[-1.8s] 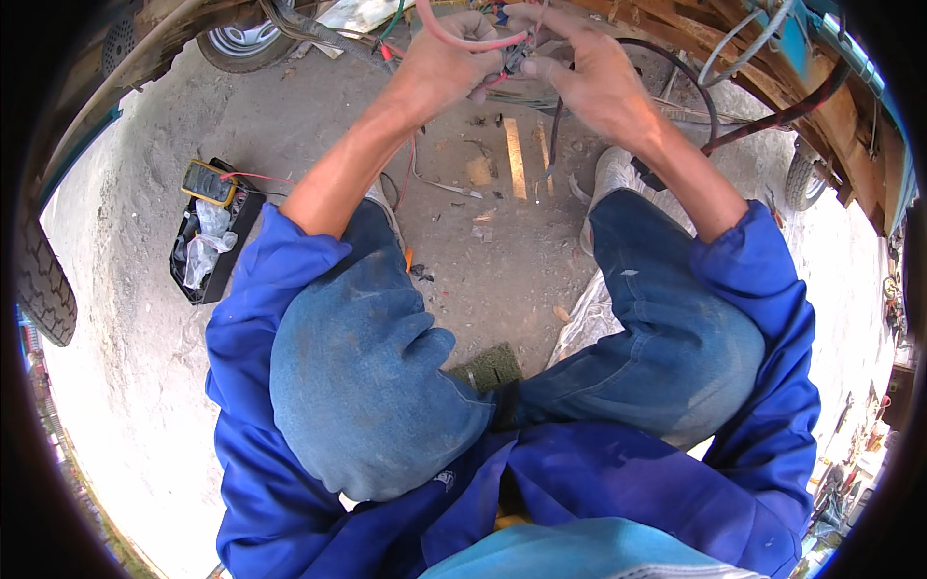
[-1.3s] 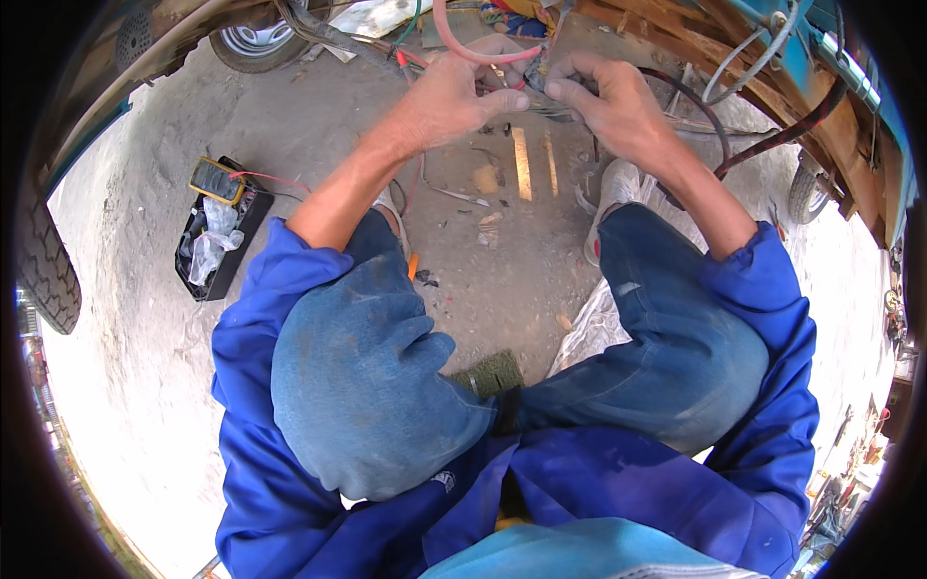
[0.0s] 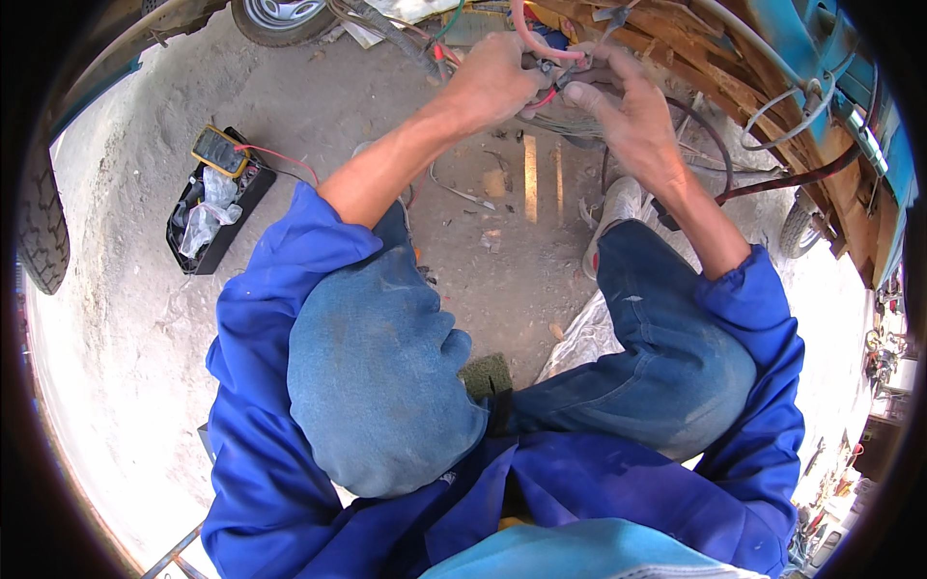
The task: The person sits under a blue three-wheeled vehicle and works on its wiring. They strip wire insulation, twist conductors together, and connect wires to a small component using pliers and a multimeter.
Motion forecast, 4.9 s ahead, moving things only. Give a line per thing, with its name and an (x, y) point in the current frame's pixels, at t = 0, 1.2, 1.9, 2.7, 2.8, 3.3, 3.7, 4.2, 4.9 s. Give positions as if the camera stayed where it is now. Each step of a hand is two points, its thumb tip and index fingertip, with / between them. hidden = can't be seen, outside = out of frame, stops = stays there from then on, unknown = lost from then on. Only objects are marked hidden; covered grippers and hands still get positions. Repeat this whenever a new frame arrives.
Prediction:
thick pink cable: (530, 41) (486, 41) (501, 46) (516, 28) (515, 28) (499, 23) (551, 49) (518, 39) (520, 26)
strip of worn dark electrical tape: (556, 72) (560, 83) (538, 103) (556, 74) (556, 76) (560, 87) (577, 95) (531, 83) (572, 73)
left hand: (550, 76)/(550, 76) (553, 95)/(550, 81) (534, 81)/(540, 69) (547, 74)/(546, 75) (547, 73)/(546, 74) (559, 81)/(552, 81) (567, 93)/(558, 87) (550, 82)/(547, 71) (566, 70)/(560, 76)
right hand: (575, 84)/(569, 74) (577, 96)/(581, 81) (559, 99)/(560, 97) (582, 84)/(573, 67) (578, 87)/(571, 68) (573, 95)/(577, 88) (572, 103)/(578, 108) (565, 94)/(564, 99) (583, 81)/(582, 66)

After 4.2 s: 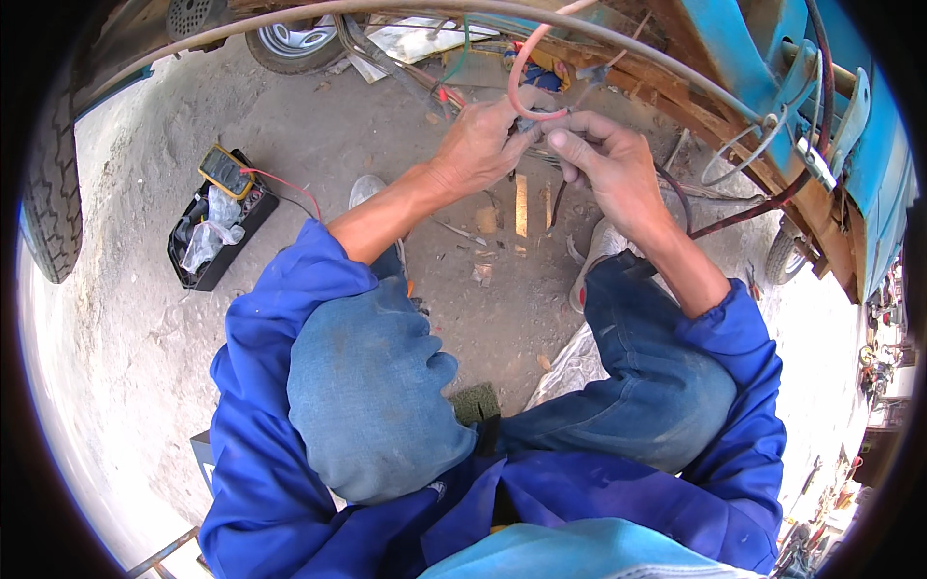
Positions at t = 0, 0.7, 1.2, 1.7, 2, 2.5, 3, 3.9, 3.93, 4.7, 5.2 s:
thick pink cable: (513, 87) (514, 74) (517, 78) (523, 87) (517, 80) (502, 61) (526, 76) (539, 87) (539, 87) (473, 52) (453, 30)
strip of worn dark electrical tape: (523, 127) (563, 119) (560, 130) (557, 148) (558, 141) (538, 113) (531, 121) (464, 213) stops
strip of worn dark electrical tape: (592, 72) (592, 72) (592, 72) (592, 72) (592, 72) (604, 90) (595, 84) (594, 81) (594, 81) (606, 88) (606, 88)
left hand: (540, 127)/(538, 117) (555, 116)/(550, 121) (555, 140)/(550, 129) (541, 127)/(546, 111) (540, 125)/(547, 113) (543, 106)/(544, 113) (532, 96)/(548, 100) (528, 138)/(542, 115) (529, 140)/(540, 121) (558, 111)/(552, 99) (526, 73)/(533, 82)
right hand: (553, 138)/(552, 143) (570, 127)/(569, 112) (571, 148)/(577, 137) (557, 145)/(562, 143) (564, 128)/(580, 128) (579, 113)/(582, 114) (589, 106)/(576, 110) (595, 106)/(586, 97) (595, 107)/(586, 98) (588, 113)/(583, 110) (587, 114)/(575, 101)

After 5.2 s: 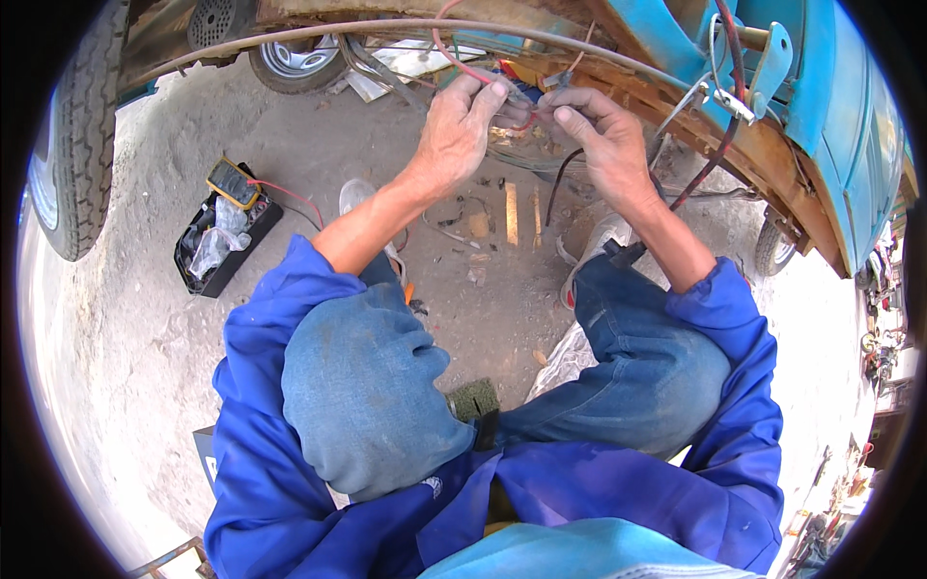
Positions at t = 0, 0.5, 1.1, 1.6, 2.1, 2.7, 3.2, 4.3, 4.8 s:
thick pink cable: (442, 48) (437, 40) (502, 61) (472, 29) (490, 29) stops
strip of worn dark electrical tape: (558, 81) (558, 81) hidden hidden (584, 65) (584, 71) (586, 86) (566, 68) (570, 70)
thin red wire: (579, 56) (579, 56) (593, 54) (604, 38) (606, 36) (612, 36) (606, 40) (596, 32) (599, 27)
left hand: (504, 80)/(511, 89) (497, 81)/(503, 88) (530, 95)/(527, 117) (545, 117)/(553, 86) (539, 79)/(532, 59) (551, 66)/(552, 75) (580, 105)/(569, 98) (568, 85)/(553, 78) (538, 71)/(541, 80)
right hand: (557, 112)/(548, 103) (550, 143)/(545, 120) (548, 93)/(548, 88) (551, 84)/(545, 85) (549, 86)/(536, 85) (548, 95)/(538, 100) (548, 100)/(542, 97) (542, 99)/(538, 101) (551, 97)/(548, 107)

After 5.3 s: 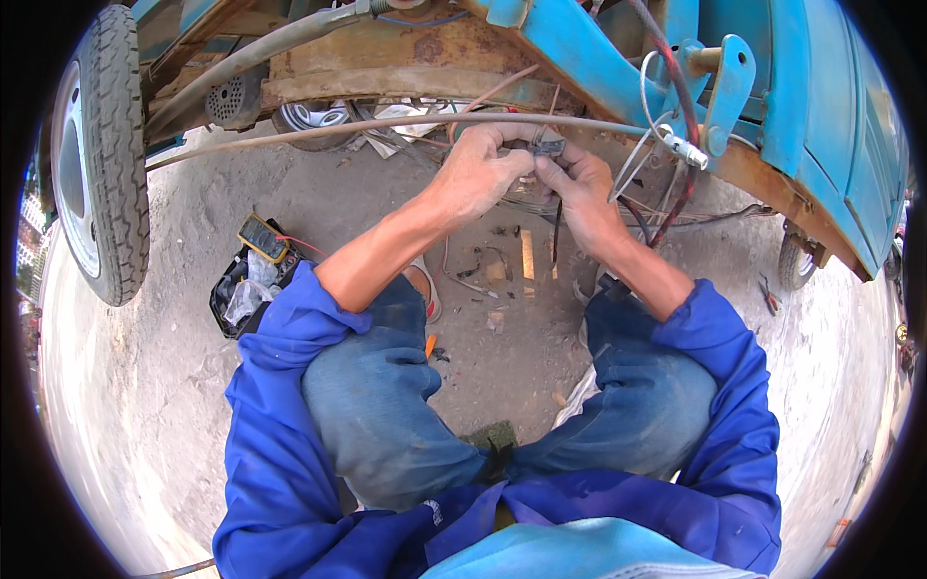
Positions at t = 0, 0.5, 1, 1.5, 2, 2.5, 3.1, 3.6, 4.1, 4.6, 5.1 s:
strip of worn dark electrical tape: (546, 146) (523, 135) (508, 136) (534, 142) (524, 148) (517, 152) (537, 144) (527, 149) (524, 147) (512, 151) (541, 142)
left hand: (554, 157)/(555, 150) (534, 140)/(535, 136) (515, 138)/(517, 136) (525, 142)/(521, 132) (550, 165)/(542, 159) (509, 142)/(507, 145) (525, 139)/(528, 135) (555, 176)/(536, 168) (519, 146)/(516, 142) (511, 127)/(503, 124) (540, 150)/(532, 138)

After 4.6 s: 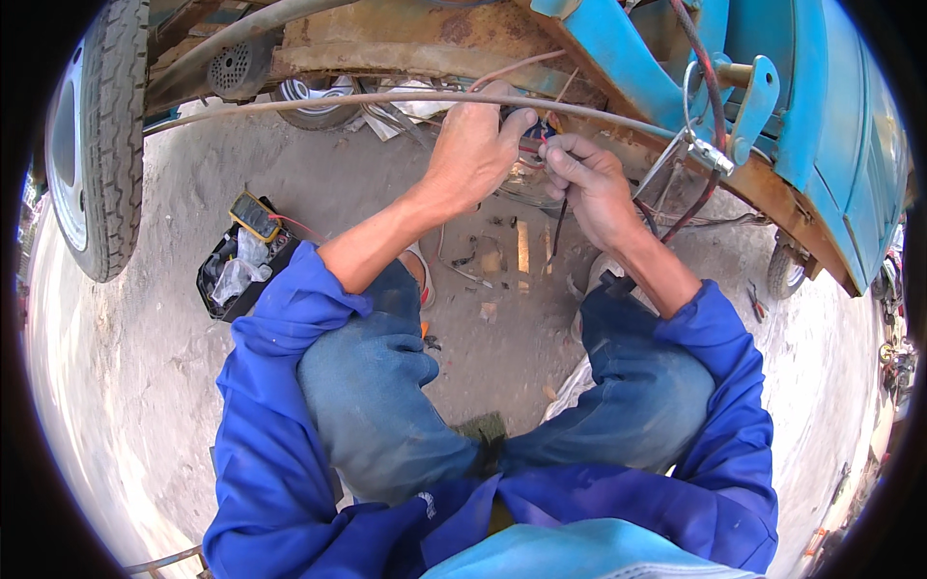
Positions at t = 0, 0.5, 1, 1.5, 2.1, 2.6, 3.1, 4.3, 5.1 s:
strip of worn dark electrical tape: (527, 140) (557, 134) (534, 131) (552, 126) hidden hidden hidden hidden hidden
left hand: (529, 116)/(520, 112) (556, 142)/(547, 129) (560, 135)/(556, 131) (547, 132)/(532, 134) (513, 113)/(499, 105) (531, 141)/(533, 130) (546, 141)/(542, 134) (530, 147)/(530, 136) (524, 140)/(529, 155)

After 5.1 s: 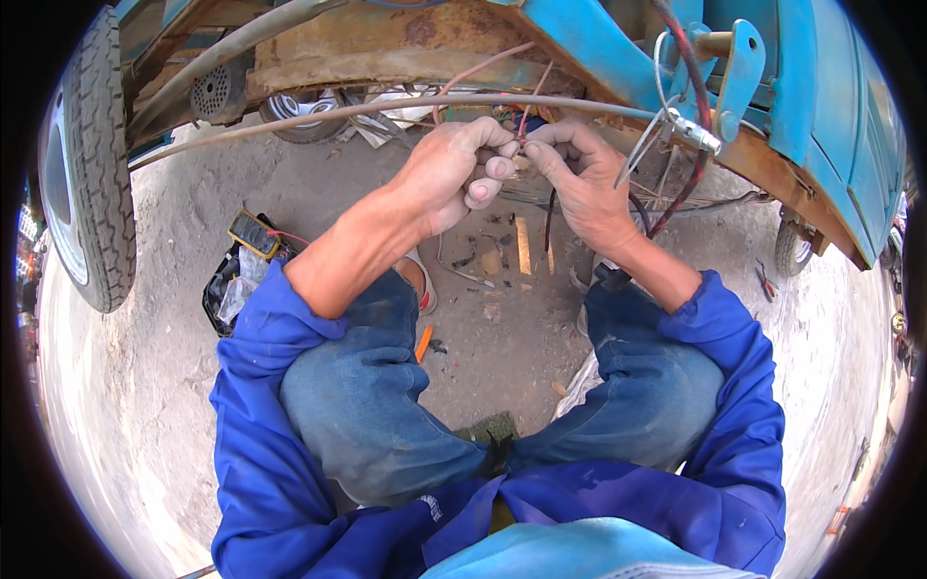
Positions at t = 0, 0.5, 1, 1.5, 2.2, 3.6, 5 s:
thick pink cable: (445, 90) (445, 90) (445, 90) (445, 90) (512, 82) (481, 144) (481, 144)
thin red wire: (537, 88) (540, 93) (541, 91) (541, 90) (533, 78) (548, 113) (548, 113)
black multimeter probe with lead: hidden hidden hidden hidden hidden (258, 332) (315, 296)
left hand: (503, 137)/(510, 152) (507, 154)/(508, 129) (513, 142)/(516, 159) (516, 132)/(501, 157) (514, 112)/(500, 145) (450, 151)/(457, 140) (313, 302)/(314, 293)
right hand: (530, 149)/(530, 144) (533, 147)/(532, 149) (535, 152)/(534, 148) (527, 157)/(529, 153) (561, 140)/(556, 139) (549, 178)/(551, 184) (530, 179)/(528, 180)

